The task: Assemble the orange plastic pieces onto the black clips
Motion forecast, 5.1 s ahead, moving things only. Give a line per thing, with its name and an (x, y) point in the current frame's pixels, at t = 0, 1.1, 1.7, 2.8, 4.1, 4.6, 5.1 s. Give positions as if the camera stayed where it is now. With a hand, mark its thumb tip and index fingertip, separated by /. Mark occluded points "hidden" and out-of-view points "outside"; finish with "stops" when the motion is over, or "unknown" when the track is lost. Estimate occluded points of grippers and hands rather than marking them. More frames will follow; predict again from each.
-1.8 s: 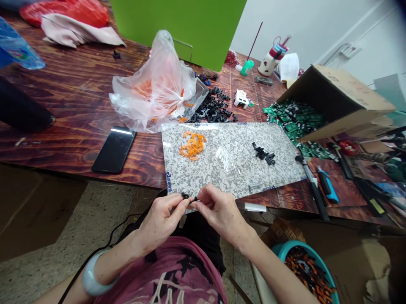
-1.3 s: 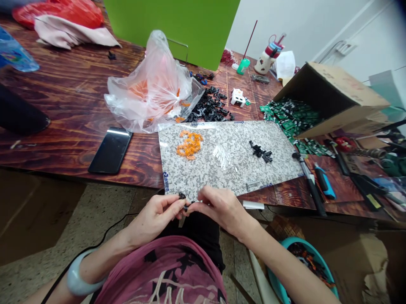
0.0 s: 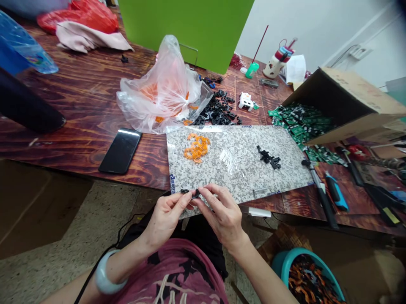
black plastic clip: (192, 193) (191, 192) (191, 193) (193, 205) (195, 188) (195, 196) (195, 199)
left hand: (192, 196)/(199, 205) (189, 196)/(194, 209) (189, 195)/(196, 203) (195, 209)/(191, 227) (193, 196)/(195, 205) (195, 199)/(196, 209) (196, 205)/(196, 221)
right hand: (200, 203)/(196, 190) (193, 205)/(188, 210) (191, 206)/(189, 210) (200, 212)/(207, 213) (196, 206)/(202, 204) (201, 197)/(198, 197) (200, 198)/(198, 201)

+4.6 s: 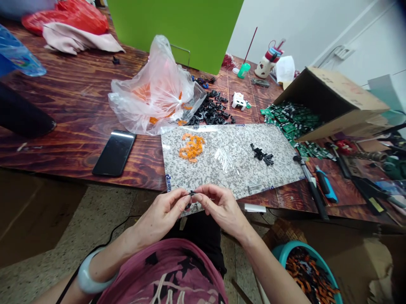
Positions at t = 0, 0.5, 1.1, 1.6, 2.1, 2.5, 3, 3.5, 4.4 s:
black plastic clip: (191, 194) (191, 197) (189, 192) (185, 187) (181, 182) (177, 183) (179, 185) (180, 185) (183, 192)
orange plastic piece: hidden hidden hidden (201, 140) (203, 150) (195, 170) (194, 176) (198, 178) (181, 192)
left hand: (191, 198)/(192, 207) (192, 203)/(193, 218) (188, 195)/(189, 208) (180, 190)/(186, 201) (176, 186)/(185, 191) (172, 184)/(182, 191) (174, 187)/(181, 196) (177, 189)/(183, 195) (178, 193)/(189, 201)
right hand: (197, 195)/(194, 195) (196, 196)/(194, 199) (201, 173)/(197, 172) (203, 141)/(201, 140) (207, 152)/(206, 153) (194, 173)/(195, 170) (200, 171)/(197, 168) (205, 174)/(202, 176) (194, 192)/(189, 190)

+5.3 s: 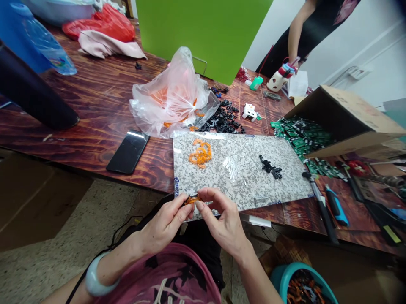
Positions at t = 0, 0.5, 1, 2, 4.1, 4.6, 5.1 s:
black plastic clip: (192, 198) (192, 204) (193, 206) (194, 207) hidden hidden (194, 194)
orange plastic piece: (192, 202) (195, 207) (196, 210) (197, 208) (205, 206) (200, 201) (195, 196)
left hand: (191, 207)/(193, 215) (191, 212)/(195, 221) (189, 213)/(191, 223) (189, 211)/(192, 220) (203, 203)/(193, 216) unknown
right hand: (199, 204)/(197, 195) (199, 208)/(196, 205) (200, 210)/(196, 207) (199, 213)/(197, 205) unknown

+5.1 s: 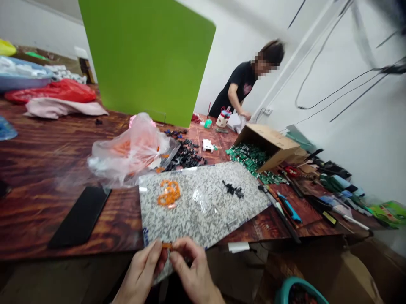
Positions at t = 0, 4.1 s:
left hand: (163, 244)/(164, 266) (191, 250)/(192, 234)
right hand: (170, 259)/(170, 260) (195, 237)/(193, 232)

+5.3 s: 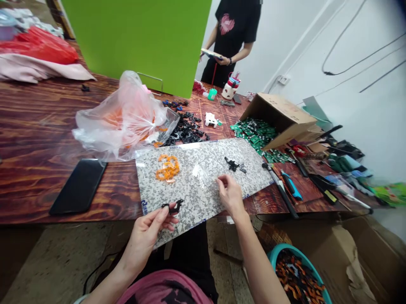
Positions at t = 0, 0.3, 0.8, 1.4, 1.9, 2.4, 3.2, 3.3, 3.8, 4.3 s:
black plastic clip: (173, 207) (173, 206) (174, 208) (173, 209) (172, 211) (171, 217) (172, 226) (175, 223) (173, 221) (171, 207)
left hand: (170, 210)/(177, 207) (170, 210)/(179, 208) (169, 212)/(180, 213) (170, 213)/(178, 212) (168, 215)/(173, 222) (169, 221)/(167, 238) (171, 225)/(175, 239) (171, 221)/(176, 231) (169, 220)/(174, 228) (168, 217)/(175, 211)
right hand: (218, 180)/(217, 182) (187, 213)/(185, 213) (175, 221)/(172, 225) (172, 223)/(170, 226) (172, 220)/(177, 222) (175, 223)/(180, 223) (177, 233)/(186, 223) (179, 231)/(185, 217) (178, 227)/(179, 219) (173, 220)/(175, 219)

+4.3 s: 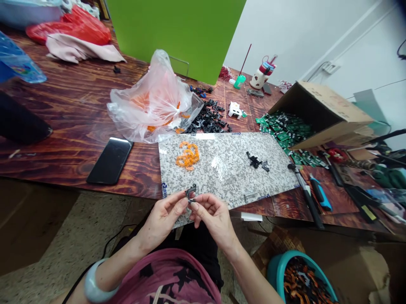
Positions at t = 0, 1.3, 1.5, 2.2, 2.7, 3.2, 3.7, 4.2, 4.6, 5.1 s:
black plastic clip: (190, 192) (187, 206) (187, 205) (189, 204) (192, 203) (188, 198) (182, 198) (181, 195) stops
orange plastic piece: hidden hidden hidden hidden hidden hidden (195, 159) (199, 164) (199, 165) (196, 183)
left hand: (187, 201)/(193, 196) (190, 208)/(182, 224) (189, 206)/(185, 225) (185, 198)/(192, 215) (191, 203)/(191, 219) (182, 198)/(184, 213) (178, 199)/(180, 214) (176, 196)/(180, 208) (172, 193)/(180, 203) (171, 191)/(179, 203)

